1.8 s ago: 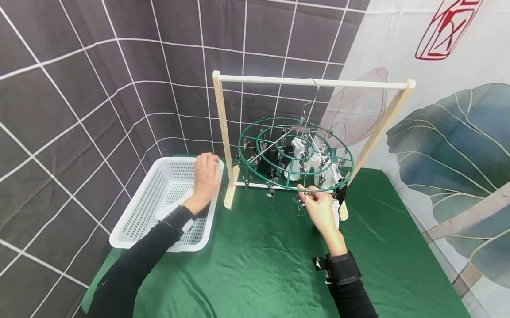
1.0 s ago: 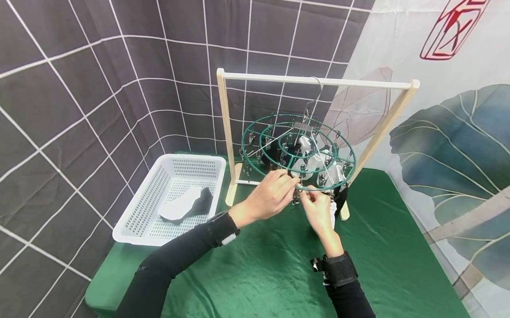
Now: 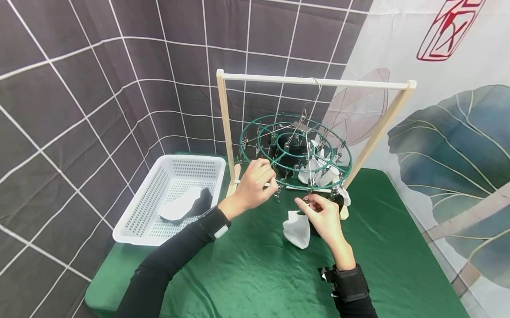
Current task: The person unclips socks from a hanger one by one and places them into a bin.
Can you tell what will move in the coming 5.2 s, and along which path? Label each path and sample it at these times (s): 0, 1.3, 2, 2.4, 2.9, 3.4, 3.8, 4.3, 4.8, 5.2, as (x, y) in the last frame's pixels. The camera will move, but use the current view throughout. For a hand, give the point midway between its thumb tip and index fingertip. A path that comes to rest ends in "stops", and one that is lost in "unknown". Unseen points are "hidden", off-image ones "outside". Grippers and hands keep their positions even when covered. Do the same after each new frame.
white sock: (296, 230) (296, 230) (266, 231) (264, 227) (260, 223) (233, 201) (201, 192) (198, 196) (200, 194) (202, 193)
left hand: (276, 178) (254, 175) (274, 208) (273, 205) (271, 201) (250, 178) (216, 169) (205, 179) (201, 185) (201, 187)

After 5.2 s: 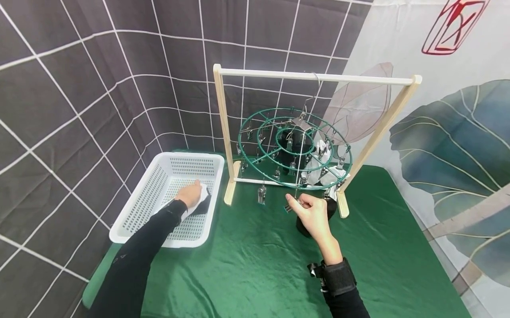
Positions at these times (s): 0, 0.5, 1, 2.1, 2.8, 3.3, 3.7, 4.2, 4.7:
white sock: (198, 196) (179, 207) stops
left hand: (199, 185) (206, 169) (266, 166) (269, 172) (274, 168) (268, 161) (282, 183) (276, 182) (272, 180)
right hand: (302, 205) (300, 205) (296, 204) (310, 198) (293, 207) (294, 211) (292, 211) (291, 211) (288, 210)

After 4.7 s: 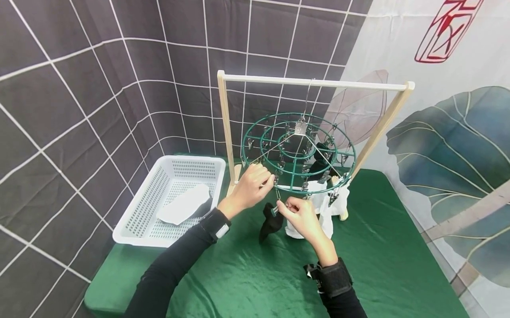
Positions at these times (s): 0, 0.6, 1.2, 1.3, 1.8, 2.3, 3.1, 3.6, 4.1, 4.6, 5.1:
black sock: (270, 223) (270, 223) (270, 223) (271, 224) (275, 229) (276, 228) (244, 202) (197, 189) (194, 196) (192, 203) (191, 203)
left hand: (273, 181) (275, 182) (258, 193) (262, 196) (276, 212) (277, 210) (249, 182) (200, 172) unknown
right hand: (288, 210) (290, 211) (290, 212) (290, 211) (294, 213) (295, 213) (299, 213) (300, 212) (301, 212) stops

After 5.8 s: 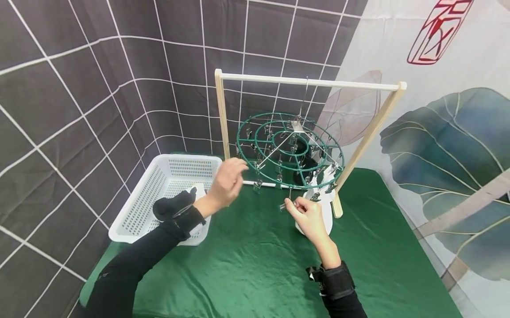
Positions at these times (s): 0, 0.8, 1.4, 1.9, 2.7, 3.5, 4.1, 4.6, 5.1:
white sock: (325, 220) (325, 220) (325, 220) (325, 220) (325, 220) (265, 223) (262, 221) (252, 207) (253, 202)
left hand: (245, 170) (281, 183) (264, 176) (258, 170) (259, 165) (262, 202) (272, 204) (272, 200) (268, 195)
right hand: (296, 209) (299, 207) (295, 207) (290, 211) (284, 210) (286, 209) (289, 209) stops

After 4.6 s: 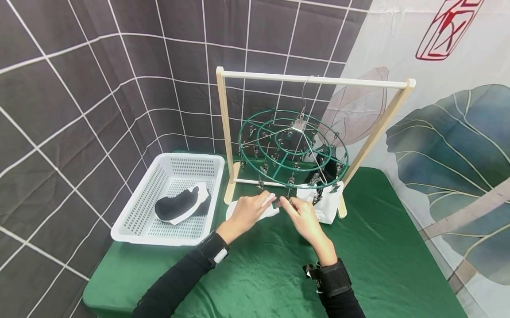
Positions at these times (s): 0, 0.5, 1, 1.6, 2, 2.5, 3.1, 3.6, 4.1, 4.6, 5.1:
white sock: (253, 209) (254, 205) (238, 188) (191, 195) (198, 195) (199, 194) (176, 200) stops
left hand: (274, 201) (270, 195) (243, 171) (203, 168) (200, 187) (200, 189) (205, 179) (234, 165) (296, 189) (293, 187) (278, 183)
right hand: (291, 208) (293, 208) (293, 210) (296, 212) (297, 211) (298, 211) (297, 211) (296, 211) (295, 212) (290, 214) (315, 199)

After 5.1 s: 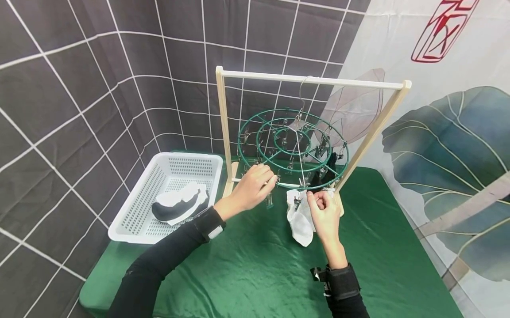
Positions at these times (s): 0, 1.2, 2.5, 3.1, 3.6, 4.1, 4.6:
white sock: (301, 223) (301, 223) (301, 223) (301, 223) (301, 223) (265, 219) (264, 216)
left hand: (277, 182) (269, 170) (283, 184) (275, 180) (261, 185) (262, 190) (266, 196)
right hand: (313, 198) (283, 208) (292, 207) (288, 208) (287, 209) (285, 209) (289, 211)

